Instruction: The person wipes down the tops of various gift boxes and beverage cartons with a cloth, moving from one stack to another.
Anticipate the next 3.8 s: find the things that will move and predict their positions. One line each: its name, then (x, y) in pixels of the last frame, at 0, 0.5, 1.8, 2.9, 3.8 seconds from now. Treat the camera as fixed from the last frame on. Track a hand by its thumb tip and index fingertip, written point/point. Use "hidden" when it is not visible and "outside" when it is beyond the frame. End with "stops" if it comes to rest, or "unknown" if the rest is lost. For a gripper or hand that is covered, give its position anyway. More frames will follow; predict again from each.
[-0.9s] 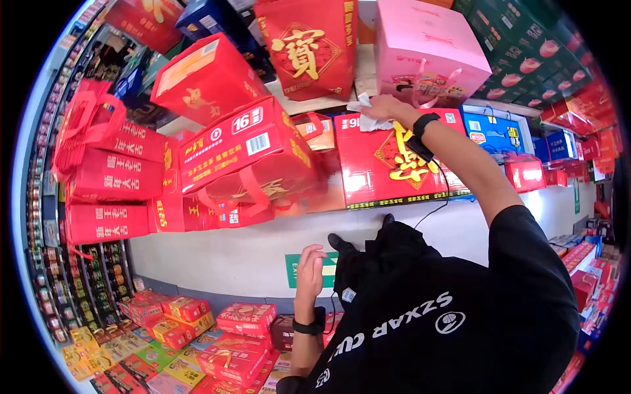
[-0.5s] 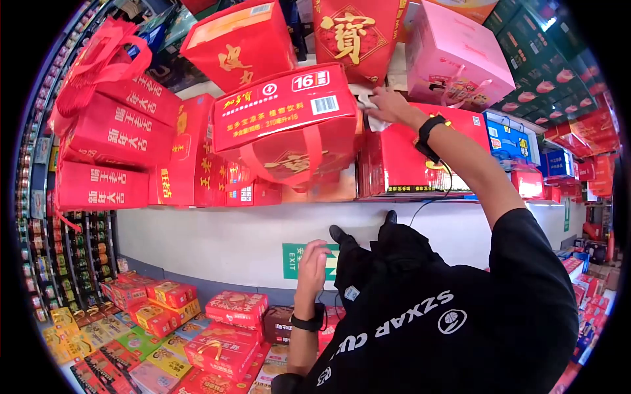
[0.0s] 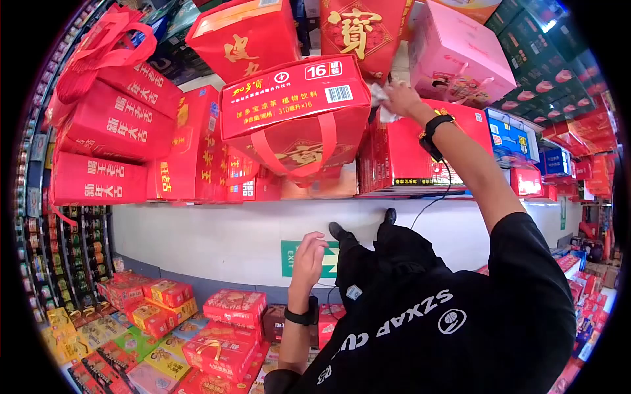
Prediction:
white cloth: (384, 102) (442, 108) (403, 154) (487, 179) (418, 165)
left hand: (322, 247)/(325, 247) (367, 238)/(368, 237) (350, 246)/(353, 247) (446, 241)/(436, 214) (396, 240)/(384, 209)
right hand: (382, 103)/(386, 92) (446, 110)/(446, 99) (399, 173)/(396, 148) (492, 191)/(489, 175) (423, 183)/(418, 158)

